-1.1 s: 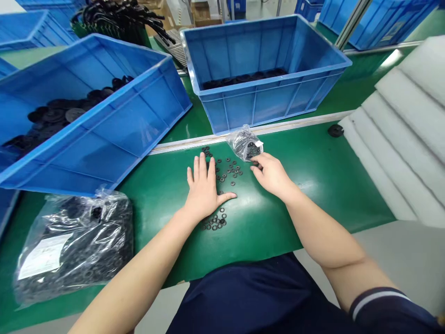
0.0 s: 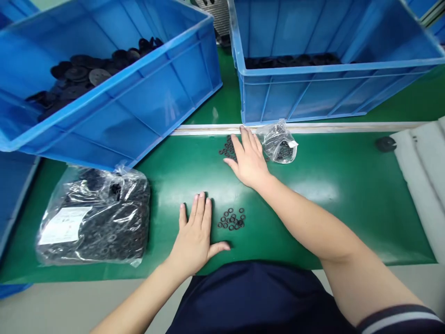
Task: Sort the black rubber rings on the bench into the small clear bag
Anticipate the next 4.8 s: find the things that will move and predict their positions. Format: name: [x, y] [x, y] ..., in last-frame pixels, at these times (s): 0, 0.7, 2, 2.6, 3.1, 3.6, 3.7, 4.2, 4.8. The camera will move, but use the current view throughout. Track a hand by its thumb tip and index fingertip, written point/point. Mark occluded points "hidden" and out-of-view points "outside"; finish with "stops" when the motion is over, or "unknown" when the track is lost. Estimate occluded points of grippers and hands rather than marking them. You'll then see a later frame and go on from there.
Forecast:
small batch of black rubber rings: [232, 220] [237, 215] [244, 209] [243, 208] [244, 208] [244, 209] [245, 208] [243, 209] [242, 206]
left hand: [233, 247]/[212, 202] [231, 220]/[234, 212] [235, 198]/[239, 195] [233, 198]/[232, 192] [238, 198]/[235, 199] [238, 193]/[236, 194] [236, 194]/[233, 197] [240, 217]/[241, 215] [224, 197]/[227, 196]
right hand: [227, 161]/[230, 137] [242, 224]/[244, 223] [257, 192]/[254, 193] [256, 194]/[251, 195] [253, 195]/[253, 194] [259, 182]/[256, 178] [262, 183]/[258, 181] [255, 203]/[254, 203] [245, 233]/[247, 231]

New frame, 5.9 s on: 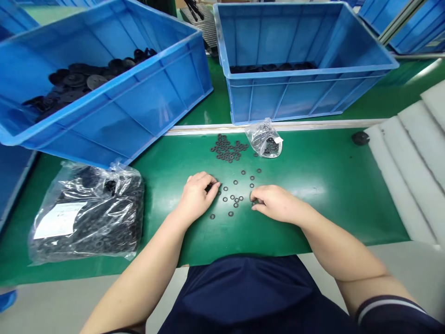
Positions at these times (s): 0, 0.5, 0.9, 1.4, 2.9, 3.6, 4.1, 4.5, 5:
left hand: [218, 182]/[216, 185] [216, 219]/[216, 217] [223, 189]/[220, 187] [264, 125]/[263, 127] [231, 146]/[243, 156] [196, 165]/[201, 164] [202, 170]/[209, 169] [199, 173]/[197, 166] [198, 171]/[198, 171]
right hand: [254, 207]/[254, 204] [274, 154]/[272, 151] [262, 148]/[268, 143] [267, 152]/[274, 144] [243, 157]/[242, 155] [244, 168]/[240, 165] [266, 169]/[262, 164] [269, 168]/[263, 164] [275, 167]/[271, 163]

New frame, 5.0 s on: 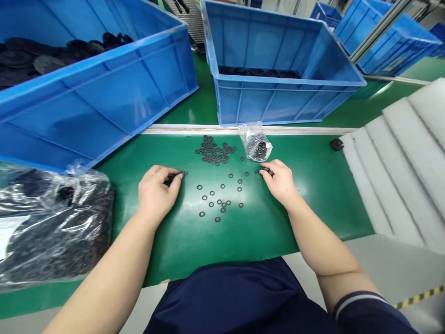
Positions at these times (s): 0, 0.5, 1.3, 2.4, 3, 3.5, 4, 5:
left hand: [181, 175]/[181, 175] [191, 188]/[191, 190] [191, 186]/[191, 187] [199, 193]/[201, 195] [186, 174]/[187, 176] [202, 195]/[204, 198] [206, 199]/[209, 198] [210, 230]/[206, 198]
right hand: [262, 170]/[258, 166] [267, 170]/[264, 168] [246, 173]/[245, 174] [260, 168]/[257, 170] [237, 175]/[235, 175] [233, 176]/[231, 178] [232, 177]/[232, 180] [267, 173]/[261, 174]

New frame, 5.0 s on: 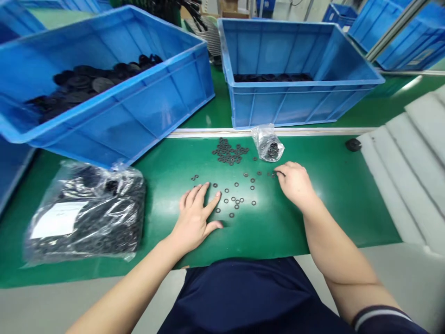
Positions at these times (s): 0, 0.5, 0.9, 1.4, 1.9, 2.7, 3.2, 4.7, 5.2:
left hand: [224, 224]/[220, 195] [224, 225]/[219, 196] [201, 189]/[205, 181] [198, 176]/[196, 177] [207, 175]/[206, 175] [231, 180]/[233, 179] [238, 184]/[239, 183] [233, 191]/[234, 178] [238, 208]/[235, 185]
right hand: [278, 173]/[272, 173] [275, 174]/[271, 174] [280, 171]/[277, 171] [271, 172]/[267, 173] [256, 181]/[253, 185] [274, 175]/[271, 176] [267, 175]/[265, 174] [261, 186]/[259, 188] [272, 182]/[270, 183]

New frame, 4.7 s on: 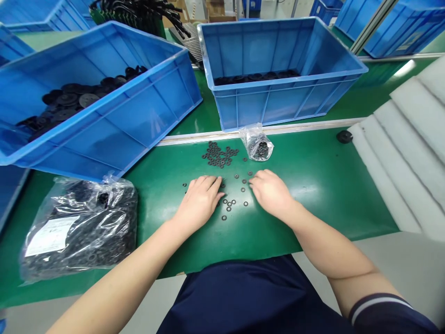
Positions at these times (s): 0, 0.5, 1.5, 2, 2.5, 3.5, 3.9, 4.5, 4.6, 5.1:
left hand: [224, 194]/[224, 180] [231, 210]/[226, 187] [186, 195]/[186, 193] [187, 193]/[186, 195] [207, 197]/[208, 195] [220, 195]/[220, 191] [225, 220]/[222, 193] [220, 222]/[221, 194] [220, 222]/[221, 194] [173, 188]/[174, 182]
right hand: [253, 186]/[251, 188] [264, 181]/[262, 182] [237, 202]/[237, 206] [237, 204]/[239, 209] [236, 202]/[239, 205] [266, 157]/[264, 156] [257, 181]/[256, 183] [256, 180]/[255, 180] [255, 181]/[255, 182] [270, 173]/[268, 174]

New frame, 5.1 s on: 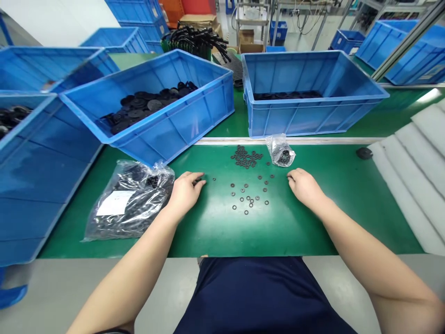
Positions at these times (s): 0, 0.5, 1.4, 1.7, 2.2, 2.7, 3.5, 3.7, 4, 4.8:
left hand: [206, 180]/[206, 175] [218, 178]/[217, 177] [236, 208]/[236, 207] [235, 209]/[237, 207] [235, 216]/[237, 207] [232, 205]/[234, 201] [226, 193]/[226, 191] [241, 221]/[244, 214] [252, 229]/[255, 222] [255, 215]/[255, 214]
right hand: [290, 178]/[287, 179] [293, 177]/[290, 177] [270, 201]/[268, 202] [268, 203]/[266, 204] [270, 207]/[264, 201] [281, 161]/[281, 156] [286, 160]/[283, 159] [272, 195]/[268, 194] [259, 219]/[255, 219] [286, 203]/[282, 200]

